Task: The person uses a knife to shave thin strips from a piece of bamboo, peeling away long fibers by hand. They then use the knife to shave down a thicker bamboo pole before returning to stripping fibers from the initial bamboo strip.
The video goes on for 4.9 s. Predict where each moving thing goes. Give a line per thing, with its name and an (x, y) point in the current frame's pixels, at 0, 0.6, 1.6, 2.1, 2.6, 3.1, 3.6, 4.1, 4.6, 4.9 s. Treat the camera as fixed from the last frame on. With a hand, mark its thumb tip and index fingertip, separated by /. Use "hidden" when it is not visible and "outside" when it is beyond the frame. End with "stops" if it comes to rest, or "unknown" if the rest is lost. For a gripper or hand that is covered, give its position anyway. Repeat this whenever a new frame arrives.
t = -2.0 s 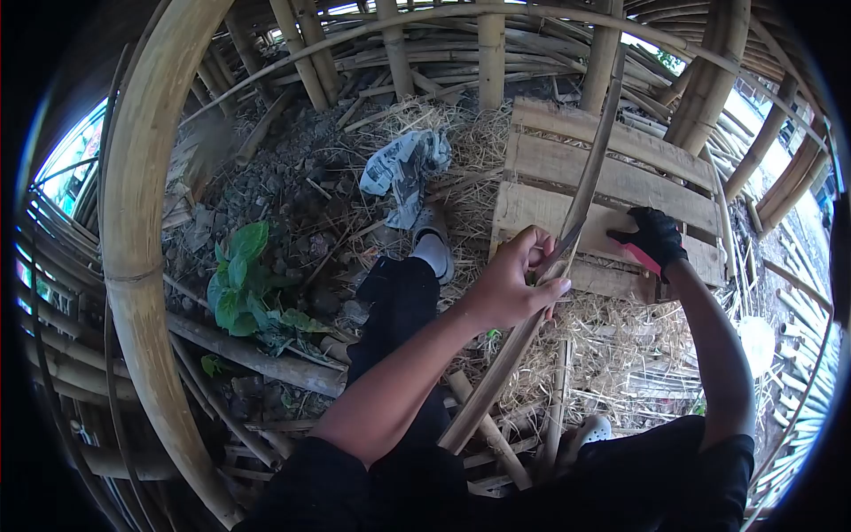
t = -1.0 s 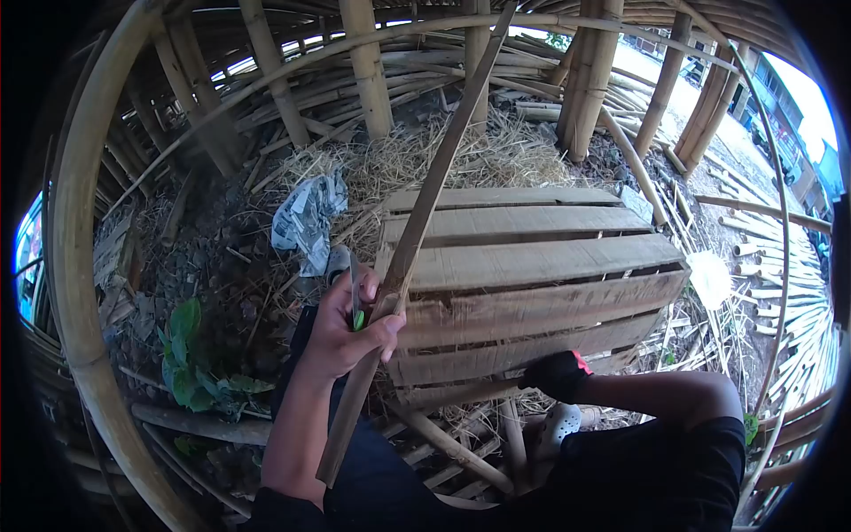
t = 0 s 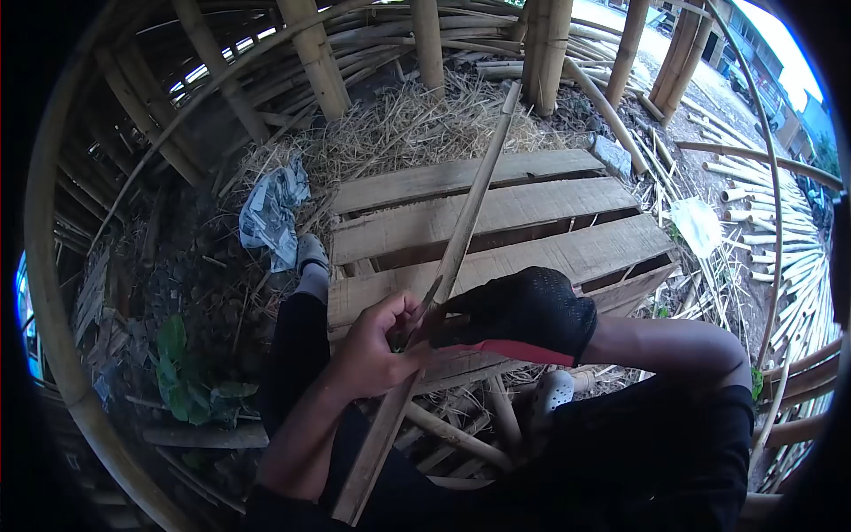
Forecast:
long split bamboo strip: (439, 295) (458, 292) (439, 282) stops
knife with green handle: (418, 311) (422, 291) (443, 278) (444, 274) (423, 251) (416, 251) (413, 254) (405, 262) (421, 302) (420, 309)
left hand: (431, 348)/(420, 325) (451, 341)/(437, 299) (433, 320)/(426, 287) (419, 303)/(410, 272) (410, 300)/(407, 248) (413, 302)/(401, 247) (402, 299)/(386, 250) (388, 287)/(373, 243) (392, 308)/(399, 298) (385, 311)/(396, 301)
right hand: (455, 354)/(457, 317) (452, 313)/(418, 283) (461, 229)/(465, 248) (459, 241)/(449, 247) (455, 221)/(431, 206) (438, 222)/(422, 221) (432, 228)/(420, 222) (442, 258)/(432, 246) (482, 299)/(475, 293) (473, 304)/(485, 293)

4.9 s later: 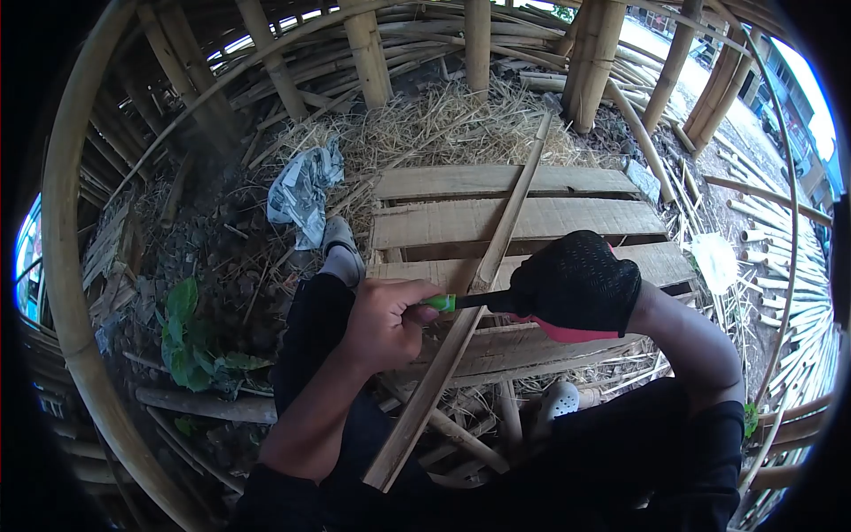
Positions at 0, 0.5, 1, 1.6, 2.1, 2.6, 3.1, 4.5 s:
knife with green handle: (463, 302) (465, 298) (456, 315) (450, 318) (419, 236) (473, 226) (585, 193) hidden
left hand: (427, 300)/(440, 291) (450, 289)/(445, 281) (435, 323)/(430, 301) (429, 316)/(418, 309) (420, 254)/(434, 260) (474, 280)/(465, 255) (486, 296)/(478, 261) (459, 285)/(448, 278)
right hand: (516, 304)/(527, 295) (514, 306)/(517, 296) (506, 309)/(510, 303) (493, 316)/(499, 308) (482, 223)/(480, 187) (446, 249)/(431, 216) (563, 169)/(537, 180) (472, 130)/(506, 185)

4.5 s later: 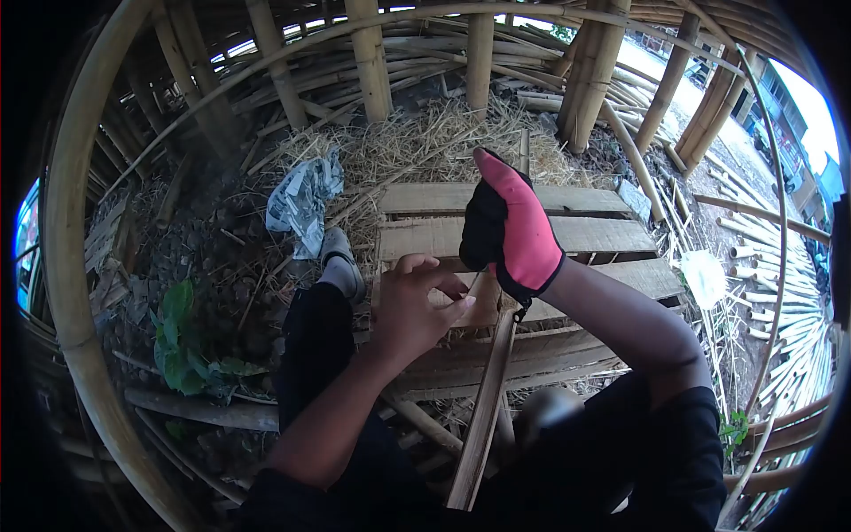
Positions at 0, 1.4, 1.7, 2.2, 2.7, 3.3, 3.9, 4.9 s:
long split bamboo strip: (508, 313) (508, 313) (508, 313) (497, 298) (493, 299) (523, 289) stops
knife with green handle: hidden hidden hidden hidden hidden hidden (491, 231) (492, 250)
left hand: (463, 297)/(452, 289) (393, 233)/(419, 236) (501, 370)/(463, 359) (509, 378)/(481, 336) (504, 370)/(481, 333) (471, 274)/(486, 263) (464, 255)/(465, 250) (472, 267)/(467, 246)
right hand: (485, 152)/(514, 204) (480, 105)/(527, 159) (462, 164)/(506, 206) (441, 176)/(481, 210) (428, 205)/(466, 238) (511, 169)/(530, 207) (532, 181)/(506, 196) (523, 183)/(489, 214)

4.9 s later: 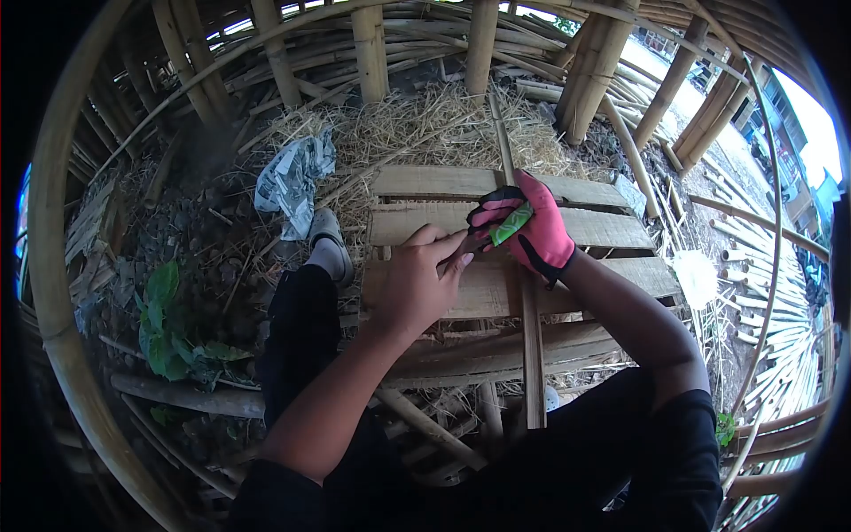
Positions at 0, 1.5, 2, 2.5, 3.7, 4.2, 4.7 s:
knife with green handle: (489, 237) (481, 239) (498, 213) (488, 235) (479, 239) (485, 222) (485, 227)
left hand: (468, 254)/(464, 231) (465, 254)/(466, 229) (457, 233)/(455, 221) (471, 251)/(473, 244) (470, 249)/(471, 230) (459, 235)/(463, 212) (430, 225)/(398, 175)
right hand: (525, 169)/(488, 199) (516, 161)/(487, 183) (538, 150)/(501, 178) (525, 158)/(484, 202) (509, 159)/(482, 195) (522, 153)/(496, 191) (509, 166)/(488, 203)

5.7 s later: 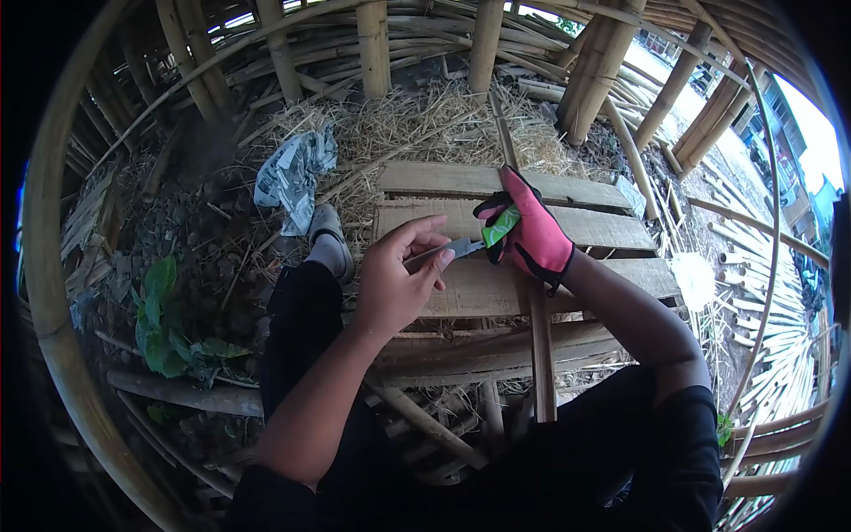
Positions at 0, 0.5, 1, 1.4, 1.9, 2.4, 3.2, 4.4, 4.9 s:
knife with green handle: (484, 241) (476, 241) (472, 248) (460, 242) (453, 245) (454, 245) (450, 244) (466, 238) (469, 240)
left hand: (448, 248)/(444, 216) (452, 247)/(447, 221) (454, 254)/(450, 270) (441, 246)/(440, 251) (427, 253)/(427, 253) (425, 252)/(430, 243) (395, 236)/(417, 226) (458, 220)/(470, 210) (457, 260)/(452, 239)
right hand: (512, 168)/(486, 213) (513, 168)/(475, 209) (499, 184)/(472, 203) (479, 204)/(461, 232) (470, 230)/(463, 243) (472, 231)/(454, 230) (548, 179)/(443, 214) (479, 244)/(458, 219) (467, 229)/(469, 222)

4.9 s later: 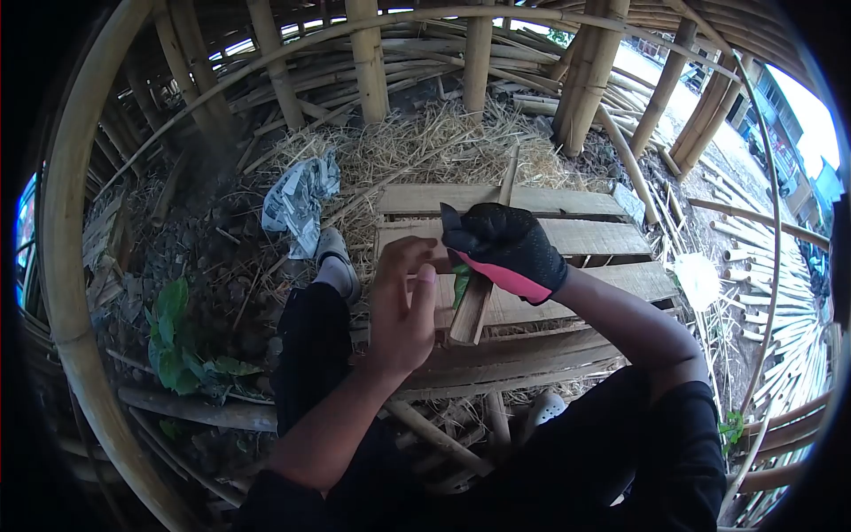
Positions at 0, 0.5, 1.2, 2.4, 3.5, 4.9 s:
long split bamboo strip: (481, 277) (481, 277) (529, 270) (573, 250) (573, 254) (507, 298)
knife with green handle: (457, 255) (466, 256) (447, 252) (458, 255) (464, 257) (501, 326)
left hand: (446, 275)/(442, 255) (475, 301)/(456, 297) (456, 248)/(468, 241) (467, 238)/(481, 262) (469, 238)/(485, 268) (509, 319)/(516, 327)
right hand: (455, 245)/(457, 239) (466, 242)/(462, 229) (482, 221)/(509, 200) (569, 253)/(575, 248) (570, 252)/(579, 250) (553, 265)/(532, 268)

